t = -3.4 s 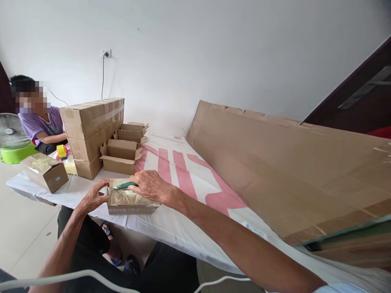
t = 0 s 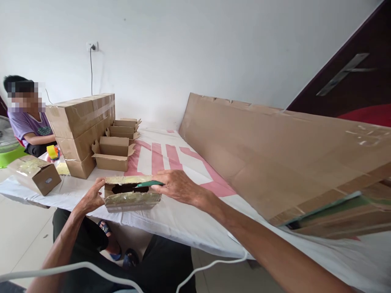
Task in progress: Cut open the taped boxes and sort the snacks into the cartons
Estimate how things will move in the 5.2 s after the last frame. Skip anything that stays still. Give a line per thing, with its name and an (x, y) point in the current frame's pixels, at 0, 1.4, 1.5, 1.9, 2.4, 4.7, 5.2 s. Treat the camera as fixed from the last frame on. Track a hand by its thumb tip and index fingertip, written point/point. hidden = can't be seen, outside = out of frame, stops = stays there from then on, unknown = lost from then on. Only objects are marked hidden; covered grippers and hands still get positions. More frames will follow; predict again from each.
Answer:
small cardboard box with notched flaps: (131, 194) (122, 189) stops
green utility knife: (149, 184) (182, 203) stops
left hand: (111, 200)/(115, 184) (103, 198)/(104, 172) (105, 195)/(105, 172) (111, 190)/(106, 173) (110, 188)/(107, 174) (93, 170)/(100, 166) (106, 191)/(100, 180)
right hand: (155, 184)/(153, 187) (142, 188)/(141, 179) (138, 189)/(142, 174) (138, 188)/(142, 173) (138, 184)/(141, 173) unknown

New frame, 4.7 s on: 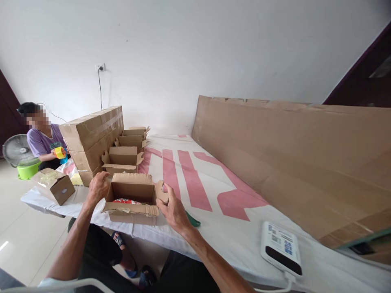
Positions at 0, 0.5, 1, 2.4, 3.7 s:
red snack packet: (126, 201) (126, 201) (126, 201) (126, 200) (131, 177)
left hand: (104, 180)/(111, 176) (116, 201)/(111, 190) (121, 215)/(116, 192) (123, 218)/(116, 191) (125, 178)/(125, 180)

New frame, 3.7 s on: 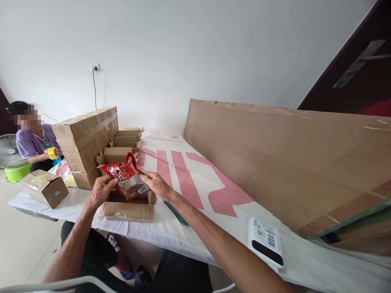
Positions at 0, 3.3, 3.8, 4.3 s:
left hand: (120, 178)/(120, 181) (129, 188)/(129, 193) (127, 188)/(127, 194) (128, 192)/(130, 192)

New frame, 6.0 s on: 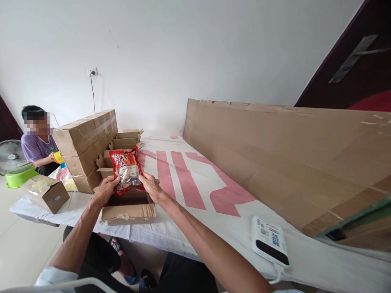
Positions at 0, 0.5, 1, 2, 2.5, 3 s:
small cardboard box with notched flaps: (129, 204) (129, 204) (129, 204) (146, 204) (160, 213) (164, 209)
red snack packet: (127, 171) (129, 171) (128, 172) (102, 163) (114, 186) (120, 177)
left hand: (123, 177)/(124, 180) (126, 177)/(125, 180) (125, 179)/(125, 182) (95, 173)/(92, 172) (106, 182)/(107, 186) (116, 180)/(115, 171)

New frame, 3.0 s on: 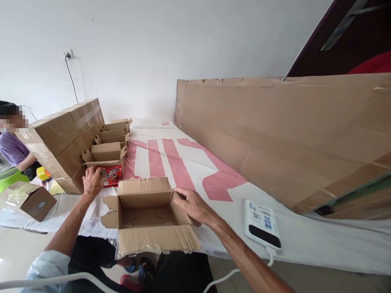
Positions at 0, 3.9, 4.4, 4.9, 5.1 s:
small cardboard box with notched flaps: (148, 216) hidden hidden (130, 202) (129, 197)
red snack packet: (108, 175) (112, 159) (113, 156) stops
left hand: (104, 179)/(103, 170) (114, 166)/(112, 158) (111, 167)/(114, 160) (117, 187)/(119, 180) (129, 214)/(129, 195)

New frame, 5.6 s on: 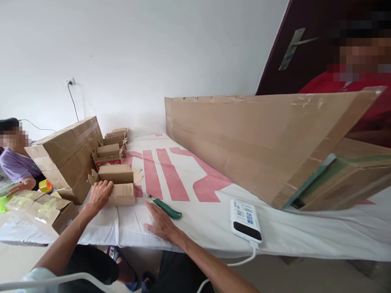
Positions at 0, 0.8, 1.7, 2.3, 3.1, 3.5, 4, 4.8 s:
small cardboard box with notched flaps: (116, 183) (106, 170) stops
green utility knife: (166, 208) (166, 208) (166, 208) (166, 208) (162, 200) stops
small taped cardboard box: (53, 213) (53, 213) (53, 213) (53, 213) (53, 213) (53, 213) (56, 218) (93, 217)
left hand: (105, 191)/(111, 190) (105, 191)/(104, 191) (115, 173)/(112, 173) (121, 182)/(116, 180) (119, 227)/(121, 223) (89, 224)/(91, 219) (66, 218)/(55, 210) (71, 209)/(70, 206)
right hand: (147, 226)/(143, 202) (146, 224)/(141, 203) (146, 224)/(141, 205) (152, 214)/(148, 203) (168, 202)/(168, 201) stops

